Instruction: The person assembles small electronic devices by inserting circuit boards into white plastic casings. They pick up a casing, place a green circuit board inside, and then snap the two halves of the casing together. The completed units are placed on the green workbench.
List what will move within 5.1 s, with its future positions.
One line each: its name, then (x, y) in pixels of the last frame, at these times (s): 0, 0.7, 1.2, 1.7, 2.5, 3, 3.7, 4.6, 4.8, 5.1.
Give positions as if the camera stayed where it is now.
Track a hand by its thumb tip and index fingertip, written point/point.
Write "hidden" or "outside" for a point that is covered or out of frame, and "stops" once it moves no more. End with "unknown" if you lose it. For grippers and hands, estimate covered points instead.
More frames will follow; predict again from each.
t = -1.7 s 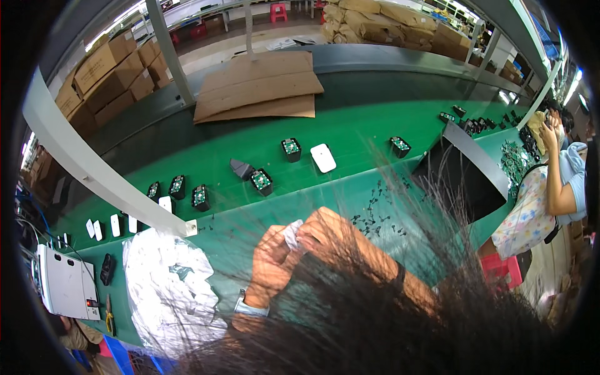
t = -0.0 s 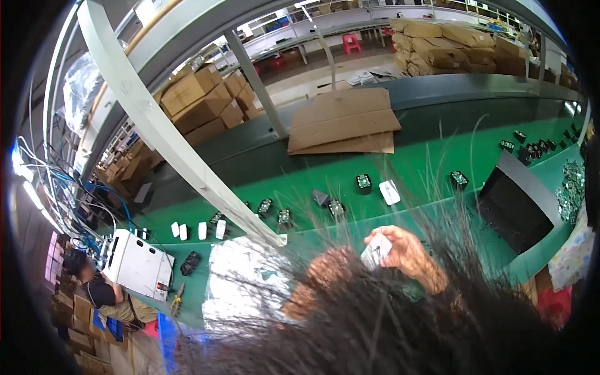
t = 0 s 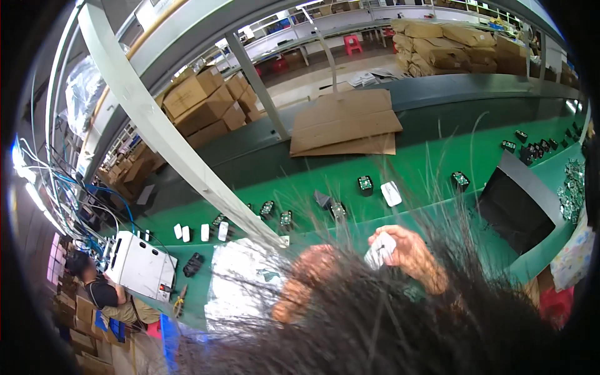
white plastic casing cover: (380, 250) (396, 226) (390, 230) (386, 233) (373, 236) (363, 241) (366, 247) (349, 203) stops
black casing with green circuit board: (218, 220) (205, 221) (231, 263) (363, 236) (365, 234) (356, 239) (360, 249) (349, 206) stops
left hand: (270, 254)/(275, 253) (235, 204)/(230, 198) (260, 204)/(256, 196) (348, 234)/(361, 229) (364, 250)/(351, 228) (355, 248)/(341, 233) (366, 244)/(366, 232) (348, 240)/(343, 234) (337, 239)/(332, 233) (277, 266)/(267, 260)
right hand: (383, 262)/(377, 232) (409, 232)/(397, 208) (400, 236)/(384, 211) (388, 238)/(380, 215) (371, 257)/(376, 223) (364, 259)/(367, 231) (370, 255)/(369, 234) (389, 262)/(389, 259) (383, 261)/(383, 257) (372, 269)/(372, 268)

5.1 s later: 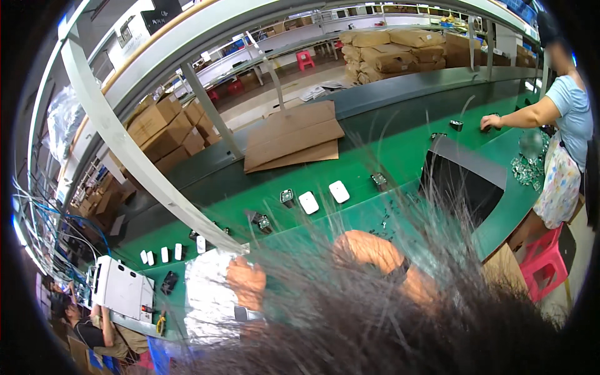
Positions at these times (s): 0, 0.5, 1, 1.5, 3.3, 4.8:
white plastic casing cover: hidden (296, 246) (324, 248) (326, 249) (353, 221) (330, 240)
black casing with green circuit board: (194, 235) (194, 235) hidden hidden hidden (324, 238)
left hand: (257, 269)/(246, 264) (300, 254)/(292, 244) (333, 254)/(322, 242) (332, 257)/(327, 246) (179, 231)/(173, 229) (318, 254)/(308, 234)
right hand: (342, 259)/(343, 258) (340, 245)/(342, 243) (334, 249)/(332, 241) (338, 254)/(335, 246) (360, 230)/(351, 210) (330, 258)/(325, 229)

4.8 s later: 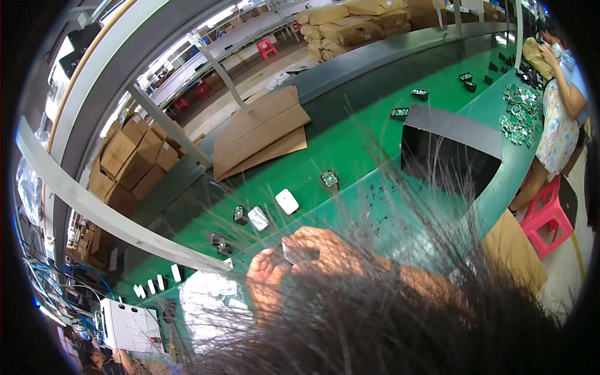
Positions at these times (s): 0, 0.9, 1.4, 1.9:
white plastic casing cover: (292, 251) (303, 251) (313, 192) (293, 196)
black casing with green circuit board: (280, 256) (303, 249) (317, 195) (294, 200)
left hand: (284, 266)/(271, 247) (302, 250)/(294, 238) (286, 262)/(274, 254) (231, 285)/(224, 275)
right hand: (296, 272)/(284, 242) (302, 258)/(299, 238) (316, 187)/(315, 181) (322, 244)/(322, 241)

